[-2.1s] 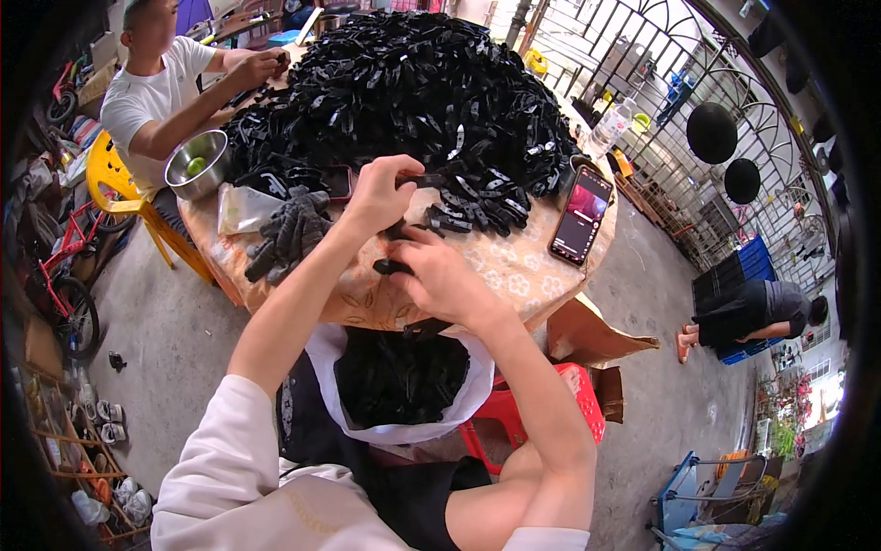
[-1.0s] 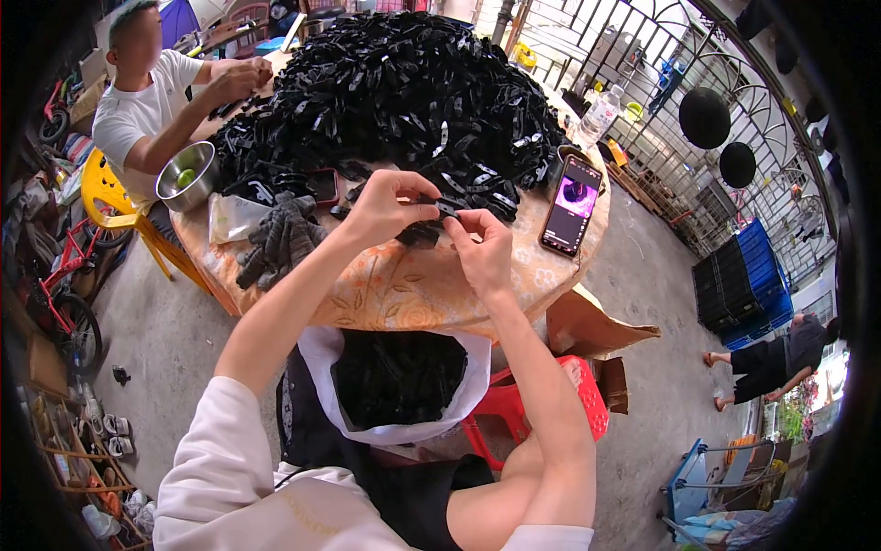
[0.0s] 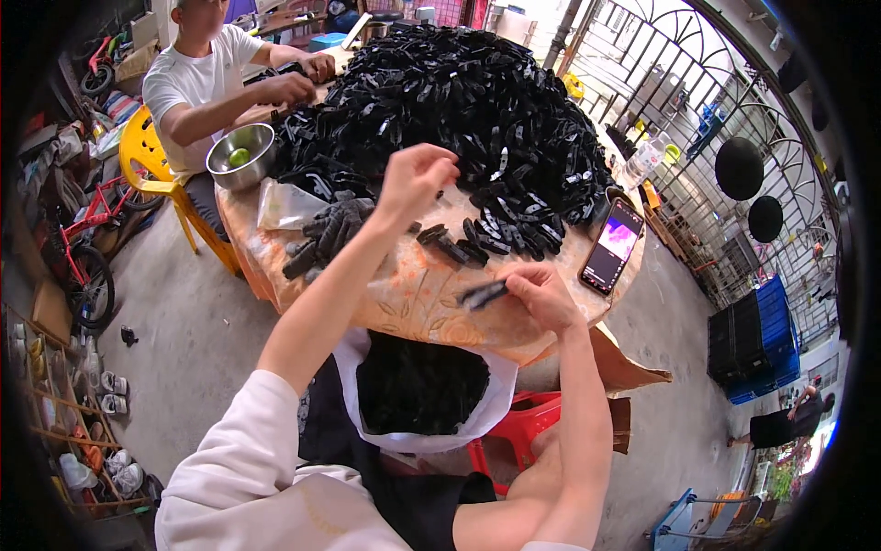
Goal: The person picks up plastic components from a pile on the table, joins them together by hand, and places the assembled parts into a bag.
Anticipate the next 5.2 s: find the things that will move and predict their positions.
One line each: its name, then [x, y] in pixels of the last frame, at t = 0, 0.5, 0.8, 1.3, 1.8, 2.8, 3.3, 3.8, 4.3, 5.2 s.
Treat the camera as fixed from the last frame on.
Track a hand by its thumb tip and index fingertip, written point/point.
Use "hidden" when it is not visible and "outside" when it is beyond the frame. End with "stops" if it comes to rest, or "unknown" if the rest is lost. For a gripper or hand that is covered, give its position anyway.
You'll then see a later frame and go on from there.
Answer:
black plastic clip piece: [483, 293] [492, 323] stops
black plastic clip piece: hidden [427, 196] [424, 197] [440, 182] [470, 201] [483, 229] [486, 229] [491, 232] [488, 271] [463, 315]
small black plastic clip part: [472, 252] [472, 252] [470, 249] [475, 244] [480, 247] [504, 237] [502, 236] [503, 242] hidden hidden
left hand: [452, 161]/[457, 160] [402, 197]/[418, 179] [411, 193]/[425, 180] [440, 181]/[439, 174] [482, 212]/[487, 181] [495, 243]/[501, 228] [492, 240]/[502, 219] [490, 245]/[500, 222] [446, 180]/[451, 169] [440, 195]/[440, 177]
right hand: [505, 280]/[498, 284] [473, 294]/[470, 288] [475, 263]/[478, 248] [479, 256]/[481, 243] [491, 253]/[487, 240] [501, 245]/[498, 242] [495, 242]/[497, 246] [496, 247]/[494, 237] [504, 254]/[497, 258] [468, 299]/[468, 293]

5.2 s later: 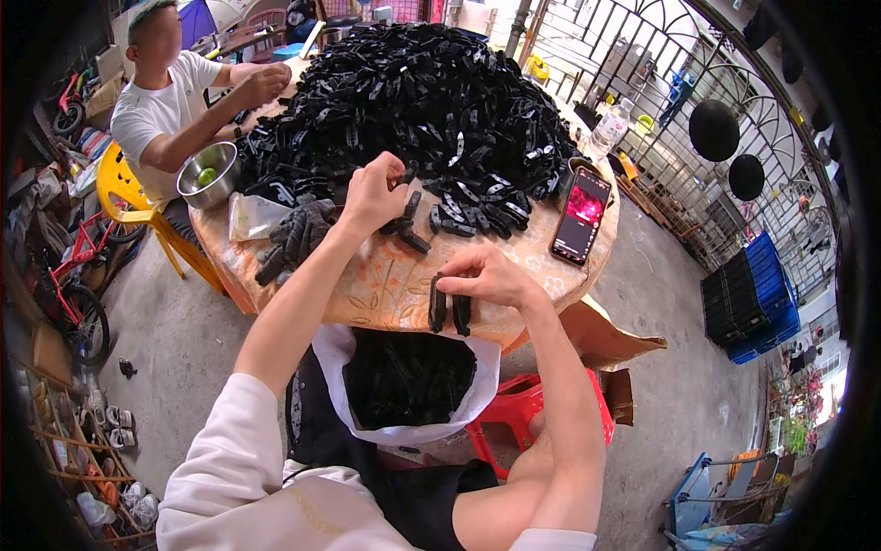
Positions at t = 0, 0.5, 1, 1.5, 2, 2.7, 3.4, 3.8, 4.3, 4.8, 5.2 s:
black plastic clip piece: [402, 179] [402, 169] [403, 172] [402, 173] [401, 169] [414, 183] [428, 193] [456, 217] [458, 219] [432, 279] [439, 293]
left hand: [404, 187]/[401, 169] [408, 185]/[404, 153] [410, 188]/[405, 156] [412, 190]/[406, 157] [412, 188]/[404, 151] [425, 182]/[415, 171] [433, 184]/[437, 184] [455, 211]/[461, 206] [457, 228]/[460, 215] [414, 179]/[416, 167] [431, 211]/[438, 195]
right hand: [440, 286]/[441, 281] [514, 260]/[538, 247] [526, 272]/[553, 259] [524, 273]/[550, 263] [523, 271]/[550, 259] [462, 241]/[467, 222] [474, 230]/[485, 220] [467, 236]/[475, 222] [461, 233]/[462, 228] [449, 275]/[452, 279] [450, 289]/[449, 291]

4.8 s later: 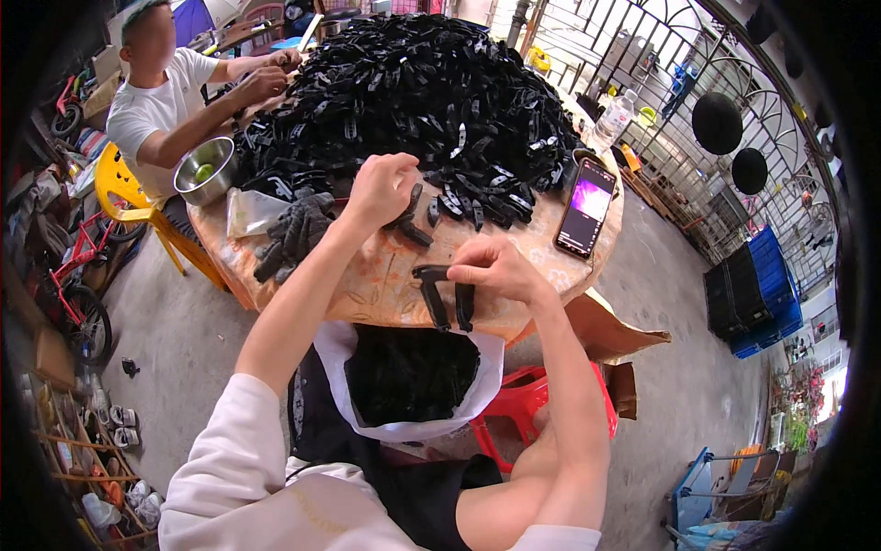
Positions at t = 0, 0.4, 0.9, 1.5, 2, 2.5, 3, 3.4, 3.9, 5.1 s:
black plastic clip piece: [435, 306] [435, 306] [434, 325] hidden hidden hidden hidden hidden hidden hidden
black plastic clip piece: [434, 273] [440, 287] [434, 292] [441, 310] stops
black plastic clip piece: hidden [377, 166] [377, 166] [398, 181] [418, 164] [425, 169] [444, 174] [445, 194] [449, 200] [457, 205]
small black plastic clip part: hidden hidden hidden hidden hidden hidden [462, 200] [456, 203] [461, 210] [476, 216]
left hand: [414, 171]/[416, 160] [431, 203]/[438, 187] [336, 133]/[341, 119] [390, 184]/[396, 172] [430, 172]/[423, 158] [418, 171]/[426, 161] [421, 171]/[431, 166] [440, 188]/[447, 185] [450, 206]/[450, 204] [446, 208]/[456, 187]
right hand: [451, 268]/[454, 272] [452, 283]/[451, 285] [424, 303]/[439, 283] [446, 233]/[453, 207] [451, 228]/[446, 207] [451, 230]/[446, 196] [457, 223]/[465, 206] [462, 213]/[464, 186] [458, 214]/[464, 194] [456, 218]/[472, 205]

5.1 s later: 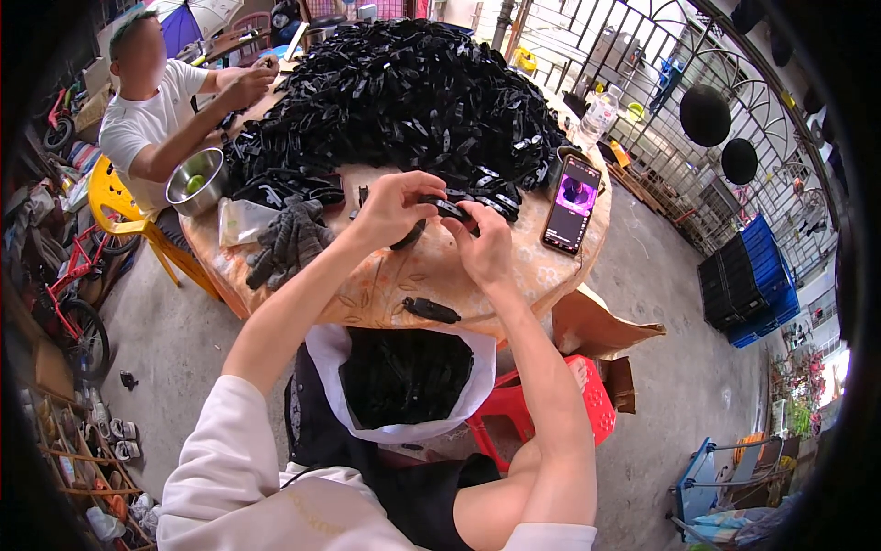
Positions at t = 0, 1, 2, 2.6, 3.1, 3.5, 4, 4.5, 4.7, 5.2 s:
black plastic clip piece: [431, 310] [431, 310] [431, 310] [413, 321] hidden hidden hidden hidden hidden hidden
black plastic clip piece: [443, 207] [449, 218] [422, 280] [422, 298] hidden hidden hidden hidden hidden hidden
black plastic clip piece: hidden hidden hidden hidden hidden hidden hidden [396, 167] [389, 142] [428, 167]
left hand: [433, 210]/[441, 189] [429, 213]/[435, 197] [390, 186]/[395, 180] [376, 174]/[376, 149] [402, 182]/[396, 166] [403, 158]/[413, 148] [391, 176]/[396, 163] [391, 154]/[399, 151] [395, 150]/[404, 130] [424, 184]/[434, 153]
right hand: [443, 219]/[458, 206] [446, 228]/[452, 212] [409, 290]/[413, 270] [406, 301]/[420, 294] [407, 317]/[434, 311] [463, 233]/[468, 218] [472, 229]/[478, 209] [474, 227]/[472, 207] [478, 226]/[473, 202] [478, 227]/[477, 210]

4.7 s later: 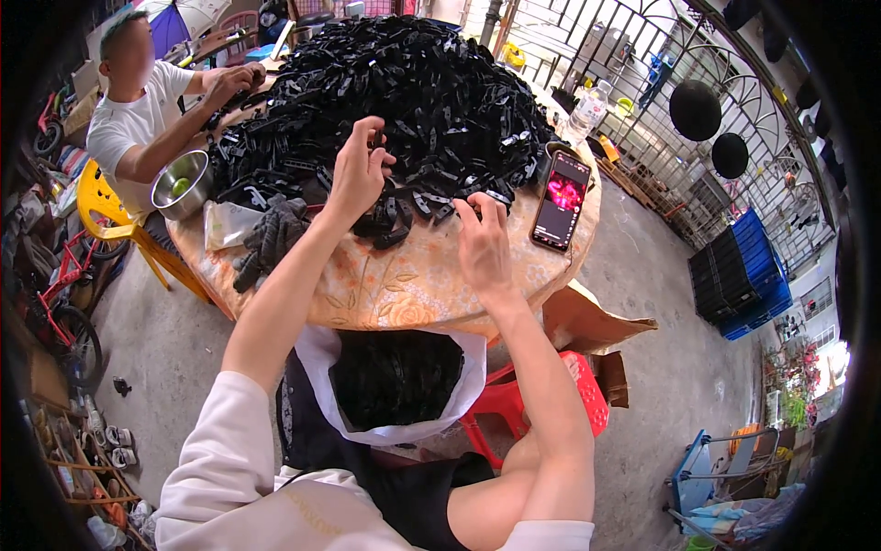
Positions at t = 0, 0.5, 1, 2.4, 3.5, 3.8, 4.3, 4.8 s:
black plastic clip piece: [376, 141] [416, 166] [412, 186] [439, 199] [445, 201] [446, 200] [445, 206] [464, 241]
left hand: [382, 148]/[391, 128] [412, 183]/[421, 151] [418, 186]/[430, 182] [438, 198]/[444, 191] [442, 213]/[449, 196] [441, 206]/[447, 186] [434, 216]/[438, 197] [404, 155]/[412, 151]
right hand: [467, 224]/[461, 199] [466, 225]/[466, 208] [468, 218]/[469, 194] [449, 211]/[456, 199] [452, 205]/[461, 191] [450, 210]/[457, 199] [448, 212]/[463, 198] [475, 209]/[471, 206]

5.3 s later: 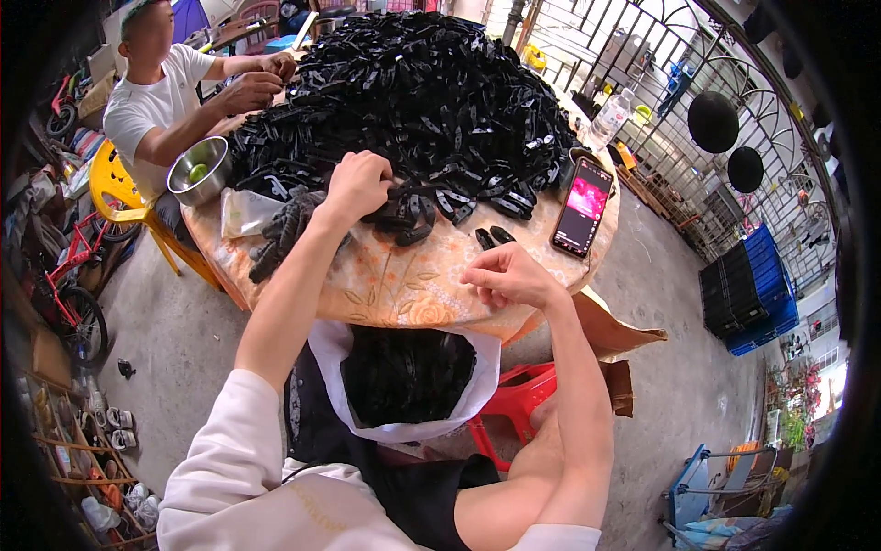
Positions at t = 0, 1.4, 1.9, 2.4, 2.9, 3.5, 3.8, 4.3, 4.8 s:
black plastic clip piece: hidden [449, 181] [465, 211] [465, 211] [466, 216] [469, 215] [471, 222] [462, 256] [435, 342]
left hand: [383, 184]/[383, 178] [442, 178]/[457, 169] [463, 217]/[467, 210] [468, 212]/[474, 207] [468, 217]/[476, 207] [469, 215]/[477, 206] [469, 206]/[476, 206] [419, 174]/[423, 160] [408, 183]/[414, 174]
right hand: [466, 277]/[468, 288] [472, 228]/[466, 222] [485, 219]/[480, 221] [482, 223]/[478, 227] [476, 234]/[480, 215] [484, 226]/[481, 214] [485, 227]/[479, 217] [483, 242]/[470, 246] [462, 302]/[452, 303]

